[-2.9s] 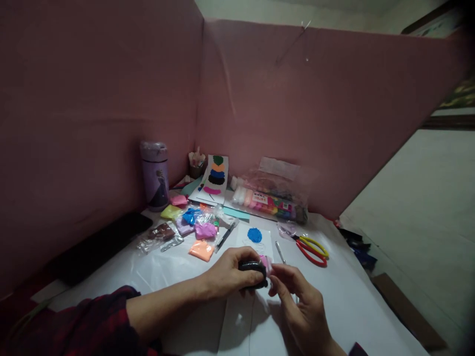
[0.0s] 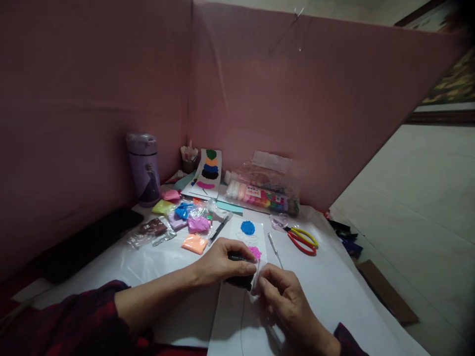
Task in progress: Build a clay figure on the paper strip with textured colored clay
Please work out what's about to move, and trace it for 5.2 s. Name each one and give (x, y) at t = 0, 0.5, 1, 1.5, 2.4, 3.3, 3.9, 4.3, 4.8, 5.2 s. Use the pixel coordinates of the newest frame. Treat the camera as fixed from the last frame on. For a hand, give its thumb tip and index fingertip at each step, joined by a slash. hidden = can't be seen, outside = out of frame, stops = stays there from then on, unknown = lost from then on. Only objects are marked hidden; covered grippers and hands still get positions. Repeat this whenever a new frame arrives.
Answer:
clear packet of black clay: (242, 274) (256, 254) (250, 258) (242, 254) (246, 262) (245, 265) (243, 268) (243, 270) (243, 269) (243, 274)
left hand: (259, 268)/(255, 262) (261, 281)/(251, 284) (249, 290)/(245, 290) (247, 281)/(243, 285) (255, 262)/(252, 254) (256, 257)/(249, 256) (255, 253)/(250, 255) (252, 254)/(252, 254) (252, 247)/(248, 253) (253, 251)/(251, 257)
right hand: (257, 276)/(259, 294) (264, 286)/(260, 294) (266, 284)/(263, 298) (263, 281)/(255, 275) (264, 270)/(257, 255) (257, 275)/(252, 265) (255, 277)/(244, 263) (252, 282)/(243, 276) (255, 278)/(246, 263) (254, 284)/(246, 280)

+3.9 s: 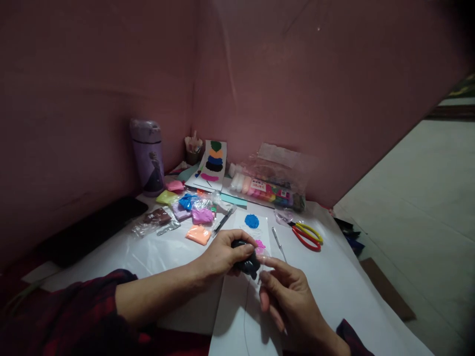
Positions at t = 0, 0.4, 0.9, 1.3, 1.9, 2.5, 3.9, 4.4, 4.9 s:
right hand: (260, 270)/(248, 255) (257, 274)/(247, 268) (260, 270)/(250, 255) (259, 276)/(251, 272) (261, 271)/(249, 259) (258, 274)/(251, 262) (254, 276)/(249, 268) (251, 277)/(247, 281) (255, 269)/(250, 275)

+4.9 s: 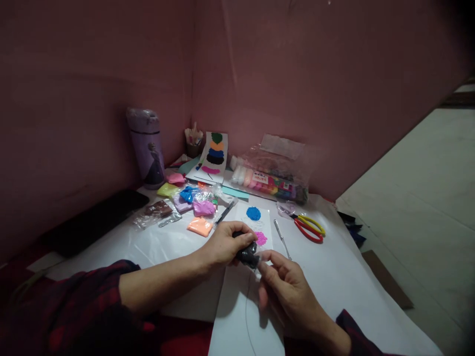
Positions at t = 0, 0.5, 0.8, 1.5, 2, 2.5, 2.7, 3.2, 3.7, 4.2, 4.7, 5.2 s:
clear packet of black clay: (249, 253) (250, 256) (250, 255) (255, 258) (256, 262) (252, 253) (252, 254) (253, 255) (252, 253) (251, 254) (243, 240) (243, 239)
small piece of black clay: hidden hidden hidden hidden hidden hidden hidden (276, 263) (276, 261) (276, 260) (281, 243) (277, 250)
left hand: (259, 233)/(254, 240) (258, 236)/(254, 242) (258, 236)/(254, 243) (257, 242)/(259, 248) (259, 246)/(261, 251) (260, 233)/(255, 240) (258, 236)/(255, 243) (258, 235)/(255, 242) (257, 234)/(254, 241) (255, 236)/(253, 242) (247, 224)/(245, 231) (247, 222)/(244, 229)
right hand: (256, 260)/(251, 265) (254, 265)/(251, 268) (259, 260)/(256, 262) (257, 266)/(254, 265) (255, 270)/(258, 281) (267, 259)/(264, 258) (259, 262)/(257, 256) (265, 259)/(266, 267) (264, 258)/(264, 268) (261, 259)/(260, 252) (279, 245)/(278, 247) (277, 245)/(276, 244)

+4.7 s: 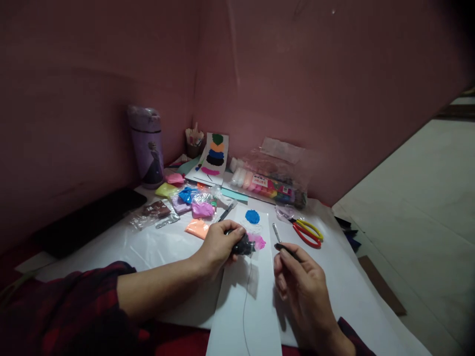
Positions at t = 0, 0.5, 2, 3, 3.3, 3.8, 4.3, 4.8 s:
clear packet of black clay: (243, 244) (242, 243) (248, 254) (249, 262) (250, 259) stops
small piece of black clay: (281, 248) (277, 255) hidden (281, 283) (285, 277) (277, 282) hidden hidden
left hand: (246, 228)/(244, 235) (247, 225)/(244, 233) (258, 234)/(250, 241) (259, 247)/(254, 252) (256, 240)/(252, 245) stops
right hand: (279, 250)/(277, 252) (277, 250)/(276, 249) (265, 262)/(260, 259) (259, 271)/(256, 269) (265, 262)/(264, 265) (255, 270)/(253, 276) (256, 266)/(254, 267) (263, 258)/(264, 268)

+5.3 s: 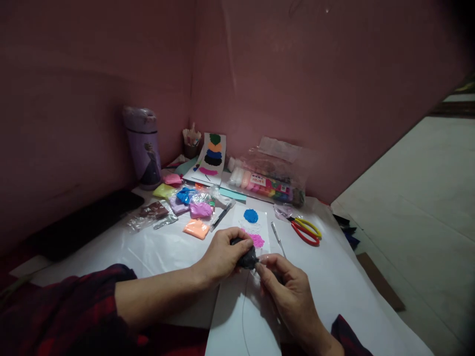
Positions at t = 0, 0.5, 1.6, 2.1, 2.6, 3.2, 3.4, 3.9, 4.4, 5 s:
clear packet of black clay: (247, 256) (243, 249) (242, 245) (240, 242) (240, 241) (235, 229) (235, 230) (237, 235) (238, 237) (241, 238)
small piece of black clay: hidden (269, 253) hidden (276, 253) (273, 253) (280, 253) (280, 252) (272, 258) (273, 262) (273, 265)
left hand: (255, 238)/(251, 244) (252, 231)/(246, 238) (248, 227)/(243, 234) (246, 224)/(242, 231) (245, 222)/(241, 230) (234, 215)/(232, 219) (236, 217)/(233, 220) (239, 220)/(237, 223) (241, 222)/(238, 226) (247, 226)/(243, 225)
right hand: (256, 263)/(257, 268) (272, 252)/(268, 257) (312, 243)/(298, 280) (277, 246)/(271, 240) (279, 245)/(266, 237) (281, 244)/(278, 242) (284, 240)/(274, 237) (275, 248)/(266, 254) (278, 246)/(267, 257) (276, 250)/(269, 259)

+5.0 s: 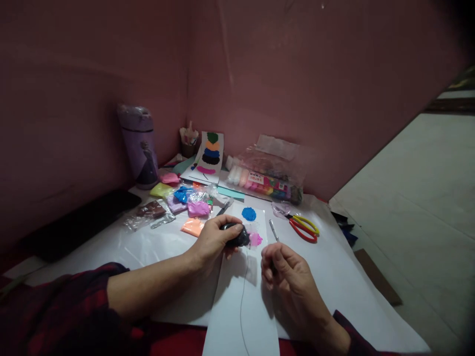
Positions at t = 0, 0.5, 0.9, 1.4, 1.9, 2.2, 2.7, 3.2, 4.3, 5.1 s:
clear packet of black clay: (238, 235) (243, 238) (244, 241) (246, 245) (245, 248) (245, 247) (244, 246) (244, 242) (249, 245) (249, 250)
left hand: (245, 223)/(240, 223) (253, 237)/(247, 225) (254, 245)/(252, 231) (258, 252)/(254, 236) (259, 260)/(257, 242) (257, 252)/(254, 237) (258, 251)/(253, 236) (259, 248)/(251, 232) (262, 249)/(254, 235) (262, 265)/(261, 258)
right hand: (273, 246)/(266, 256) (266, 249)/(267, 244) (264, 250)/(267, 250) (260, 255)/(261, 261) (256, 258)/(257, 267) (261, 255)/(259, 263) (262, 253)/(258, 263) (261, 255)/(266, 252) (266, 254)/(266, 265) (264, 256)/(264, 265)

